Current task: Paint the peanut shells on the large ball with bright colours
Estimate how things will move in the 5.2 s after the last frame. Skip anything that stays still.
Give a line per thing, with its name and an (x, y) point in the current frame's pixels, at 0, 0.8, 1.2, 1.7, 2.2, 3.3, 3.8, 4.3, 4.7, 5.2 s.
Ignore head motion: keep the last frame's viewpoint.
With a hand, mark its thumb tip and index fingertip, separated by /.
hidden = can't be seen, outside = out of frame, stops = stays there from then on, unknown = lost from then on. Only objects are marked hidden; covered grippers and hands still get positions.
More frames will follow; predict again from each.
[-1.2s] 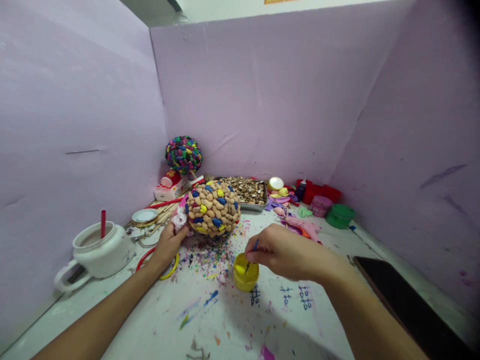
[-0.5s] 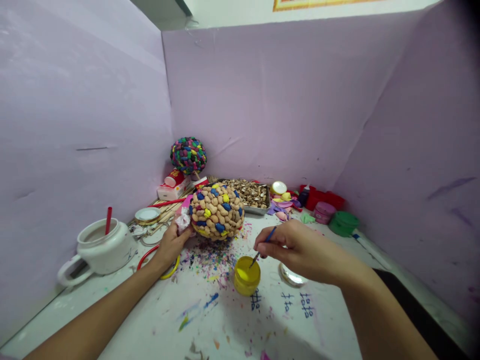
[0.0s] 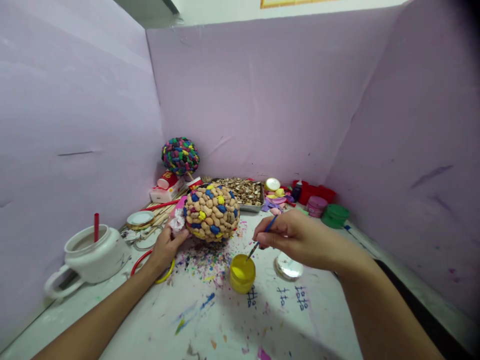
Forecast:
thin blue paintbrush: (262, 237) (276, 199) (268, 201) (266, 204) (266, 203) (248, 220) (250, 222) (251, 223) (253, 223) (272, 231)
right hand: (256, 239)/(264, 254) (267, 200)/(262, 211) (259, 202)/(252, 210) (255, 207)/(250, 217) (256, 205)/(250, 213) (240, 229)/(240, 207) (233, 221)/(239, 209) (239, 215)/(238, 214) (237, 215)/(237, 213) (270, 218)/(269, 239)

